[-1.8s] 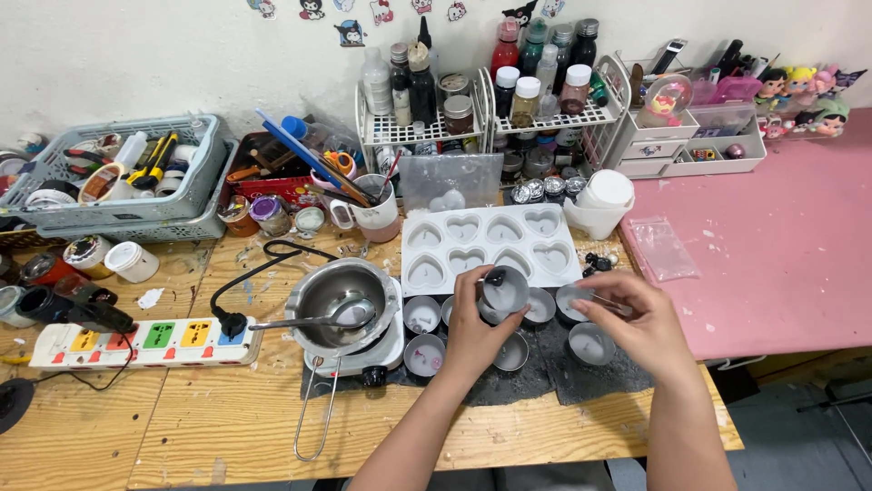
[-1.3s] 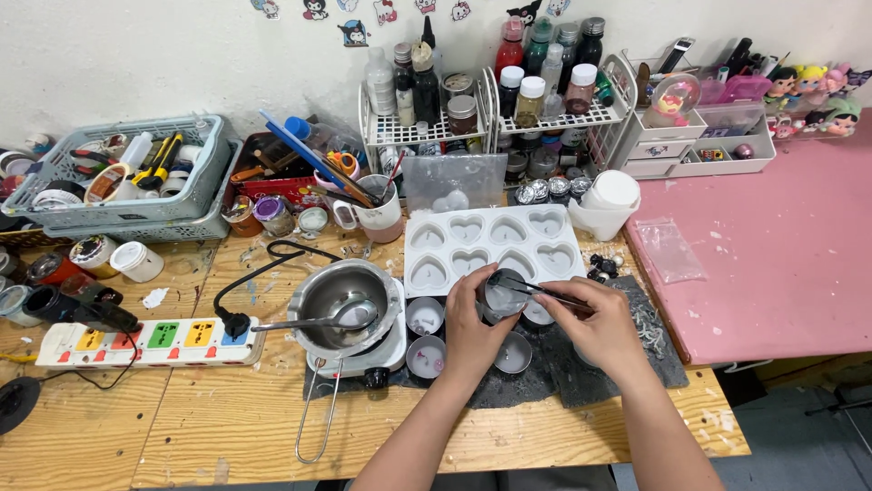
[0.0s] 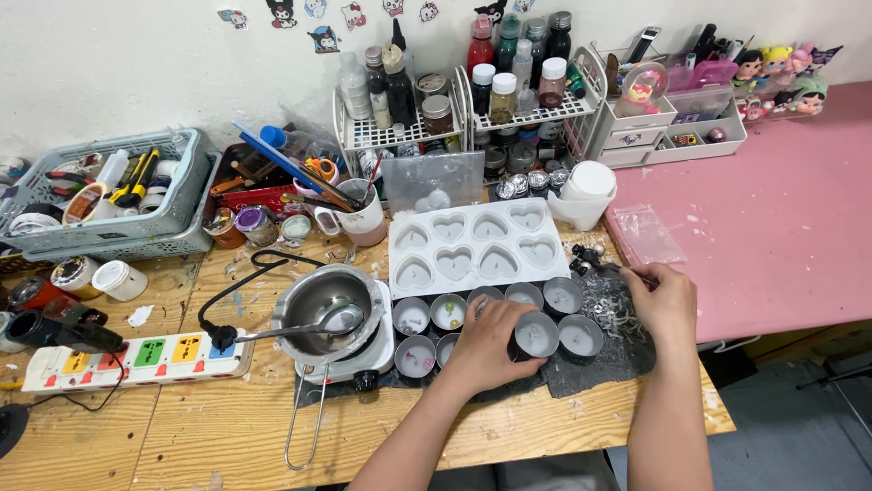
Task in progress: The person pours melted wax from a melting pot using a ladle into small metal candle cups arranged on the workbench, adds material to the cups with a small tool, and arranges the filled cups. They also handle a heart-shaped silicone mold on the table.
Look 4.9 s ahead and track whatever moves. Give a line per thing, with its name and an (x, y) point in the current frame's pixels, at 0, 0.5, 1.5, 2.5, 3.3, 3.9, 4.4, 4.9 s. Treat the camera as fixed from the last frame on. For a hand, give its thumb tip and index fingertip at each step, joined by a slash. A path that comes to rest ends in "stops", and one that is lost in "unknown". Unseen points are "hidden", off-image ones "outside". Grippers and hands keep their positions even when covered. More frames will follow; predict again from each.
metal tweezers: (624, 269) (629, 265) (585, 267) (530, 303) (530, 308) (526, 320) (537, 313) (570, 282)
small metal candle cup: (448, 312) (448, 312) (451, 311) (487, 304) (489, 303) (493, 302) (490, 304) (543, 266)
left hand: (541, 368)/(535, 309) (536, 369)/(536, 313) (465, 324)/(442, 293) (508, 316)/(478, 277) (509, 319)/(480, 279) (502, 325)/(491, 276) (504, 320)/(487, 275) (544, 293)/(548, 246)
right hand: (627, 270)/(636, 269) (620, 267)/(630, 261) (579, 274)/(582, 261) (519, 305)/(528, 298) (524, 308)/(531, 303) (517, 324)/(523, 317) (528, 315)/(532, 309) (563, 283)/(568, 277)

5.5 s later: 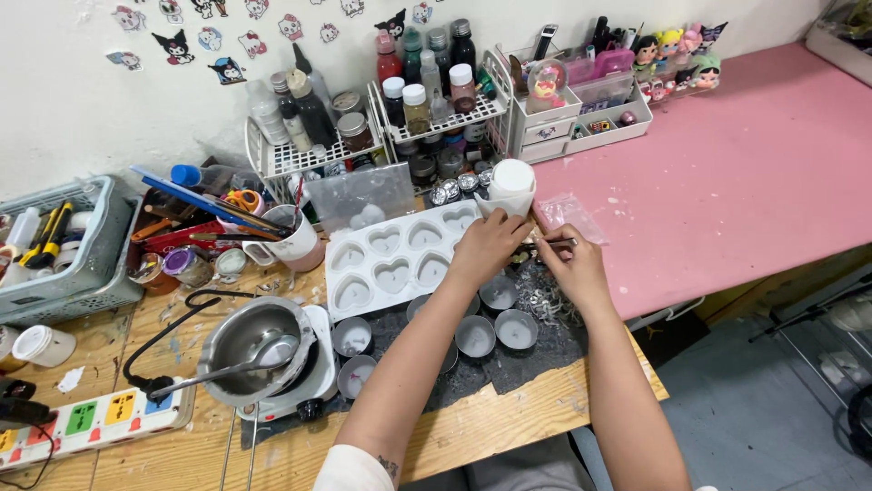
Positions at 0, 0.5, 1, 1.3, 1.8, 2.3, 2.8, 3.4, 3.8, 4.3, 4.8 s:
metal tweezers: (552, 243) (552, 245) (527, 261) (515, 270) (490, 288) (499, 284) (451, 322) (470, 310) (465, 307) (472, 301) (540, 256)
small metal candle cup: (522, 229) (466, 252) (393, 323) (384, 326) stops
small metal candle cup: (400, 372) (400, 372) (400, 372) (394, 373) (391, 377) (401, 302) (411, 309) (418, 321) (422, 321) (429, 308) (504, 256)
left hand: (506, 257)/(526, 223) (480, 269)/(462, 228) (402, 346)/(388, 305) (419, 379)/(382, 343) (408, 394)/(384, 353) (427, 317)/(394, 281) (436, 322)/(406, 286) (436, 340)/(417, 295) (439, 340)/(425, 300) (440, 325)/(423, 284) (494, 279)/(504, 234)
right hand: (538, 244)/(546, 243) (543, 241)/(550, 245) (522, 258)/(527, 257) (512, 267)/(513, 265) (486, 287)/(482, 286) (479, 292)/(476, 282) (436, 326)/(439, 316) (452, 313)/(449, 306) (453, 311)/(455, 306) (464, 303)/(464, 297) (529, 259)/(526, 252)

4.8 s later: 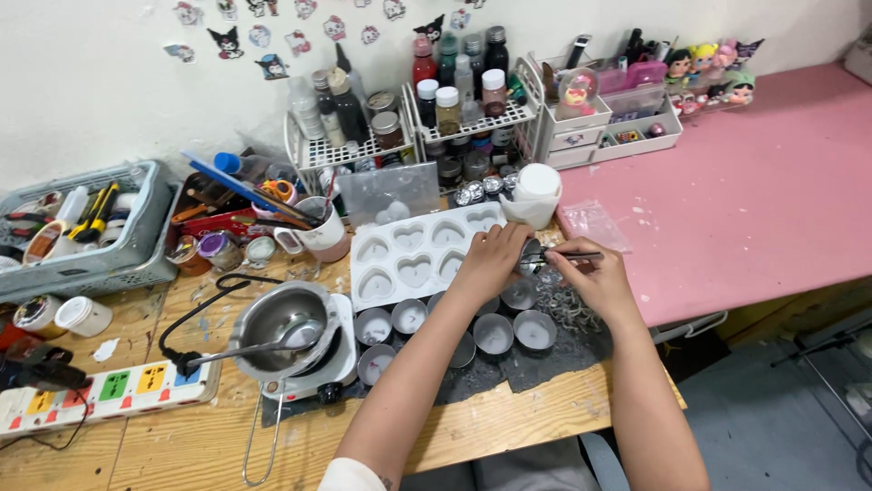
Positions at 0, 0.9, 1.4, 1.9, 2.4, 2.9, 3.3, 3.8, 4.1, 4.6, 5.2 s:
metal tweezers: (564, 256) (589, 252) (518, 285) (510, 291) (518, 286) (504, 294) (505, 292) (534, 274) (599, 243) (584, 252) (546, 260)
small metal candle cup: (529, 254) (461, 281) (417, 353) stops
small metal candle cup: (376, 366) (376, 366) (376, 364) (375, 363) (401, 341) (458, 289) (467, 291) (469, 295) (472, 299) (482, 276) (512, 256)
left hand: (517, 277)/(529, 233) (466, 309)/(456, 256) (425, 381)/(405, 330) (388, 387)/(377, 371) (404, 370)/(404, 360) (467, 311)/(437, 273) (476, 317)/(444, 276) (479, 321)/(449, 279) (479, 325)/(449, 277) (487, 302)/(465, 257) (506, 282)/(507, 238)
right hand: (552, 259)/(550, 252) (575, 248)/(576, 248) (511, 283)/(509, 283) (503, 289)/(501, 286) (512, 281)/(511, 282) (492, 294)/(500, 289) (494, 289)/(500, 287) (524, 268)/(534, 266) (588, 233)/(601, 238) (577, 248)/(589, 248) (539, 259)/(547, 256)

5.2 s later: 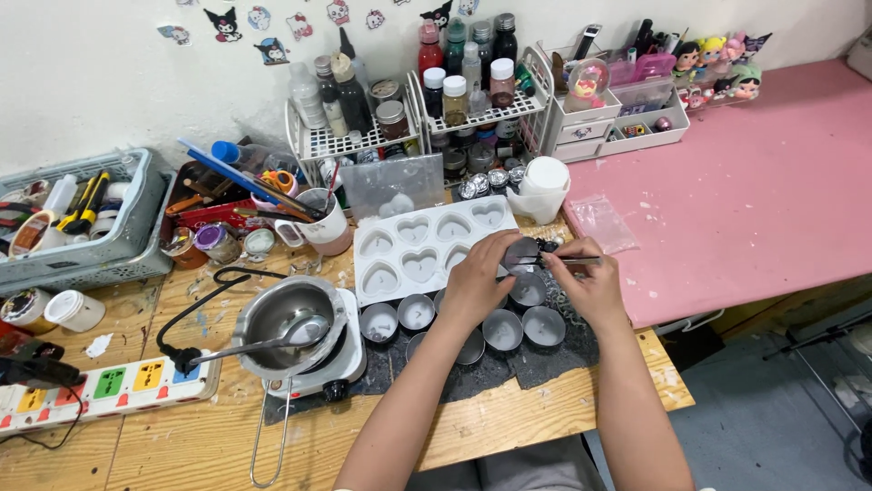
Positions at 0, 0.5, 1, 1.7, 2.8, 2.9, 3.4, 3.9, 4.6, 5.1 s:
metal tweezers: (556, 259) (554, 259) (562, 257) (592, 248) (559, 262) (559, 261) (553, 264) (553, 265) (542, 269) (535, 291)
small metal candle cup: (520, 255) (533, 255) (538, 251) (528, 243) (388, 367) stops
small metal candle cup: (379, 323) (379, 323) (379, 323) (379, 323) (379, 323) (379, 323) (379, 323) (376, 319) (443, 265) (468, 281)
left hand: (514, 282)/(517, 237) (525, 284)/(533, 240) (525, 274)/(540, 235) (527, 270)/(531, 218) (378, 395)/(372, 344) (377, 399)/(373, 343) (404, 375)/(394, 358) (386, 341)/(390, 342) (449, 288)/(442, 279) (471, 308)/(445, 253)
right hand: (549, 259)/(557, 256) (545, 257)/(554, 254) (552, 255)/(560, 254) (580, 240)/(593, 248) (548, 254)/(560, 258) (547, 254)/(559, 257) (543, 258)/(555, 260) (542, 260)/(554, 260) (536, 264)/(542, 262) (516, 292)/(518, 283)

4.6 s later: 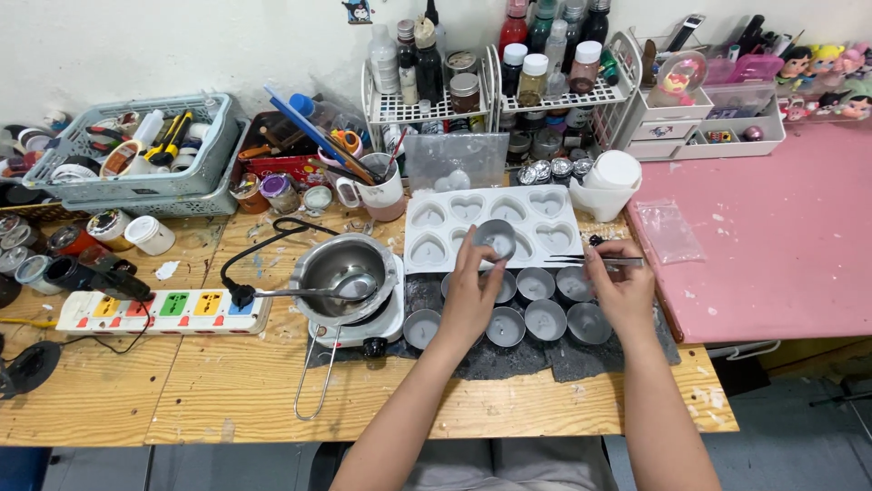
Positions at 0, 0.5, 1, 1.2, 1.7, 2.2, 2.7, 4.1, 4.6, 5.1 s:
metal tweezers: (594, 261) (586, 280) (551, 282) (557, 277) (551, 277) (562, 277) (595, 263) (668, 245) (597, 265) (644, 253)
small metal candle cup: (493, 241) (516, 261) (520, 274) (522, 275) (522, 274) (524, 277) (567, 260) (524, 251) (555, 245) (612, 240)
left hand: (498, 264)/(492, 254) (516, 288)/(499, 229) (522, 300)/(513, 253) (523, 299)/(512, 253) (523, 299)/(512, 253) (523, 301)/(514, 255) (552, 281)/(562, 238) (530, 277)/(513, 236) (542, 273)/(557, 228) (587, 261)/(619, 220)
right hand: (589, 254)/(595, 254) (565, 279)/(569, 269) (539, 283)/(542, 275) (547, 273)/(548, 275) (545, 278)/(546, 271) (553, 277)/(553, 277) (590, 257)/(594, 260) (664, 236)/(660, 239) (597, 261)/(599, 261) (641, 244)/(645, 252)

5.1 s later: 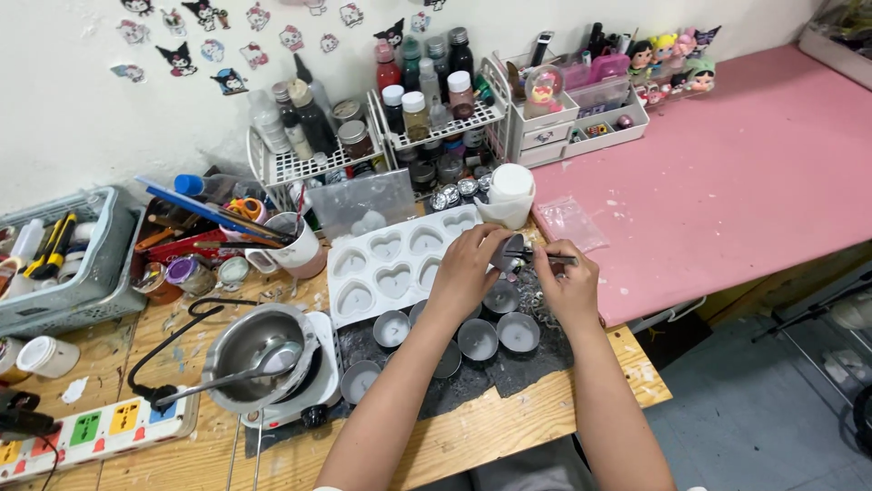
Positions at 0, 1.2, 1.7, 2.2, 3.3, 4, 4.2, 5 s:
metal tweezers: (542, 256) (568, 250) (550, 255) (555, 256) (552, 256) (562, 310) (567, 318) (546, 329)
small metal candle cup: (508, 252) (434, 298) (357, 330) (347, 344) stops
left hand: (495, 276)/(509, 233) (449, 323)/(424, 274) (376, 352)/(341, 314) (397, 340)/(357, 318) (388, 341)/(384, 311) (405, 334)/(380, 309) (374, 347)/(363, 306) (417, 340)/(391, 309)
right hand: (537, 249)/(544, 254) (560, 238)/(562, 248) (544, 241)/(548, 251) (545, 243)/(548, 253) (541, 245)/(543, 255) (546, 305)/(543, 287) (550, 309)/(550, 295) (542, 331)/(541, 313)

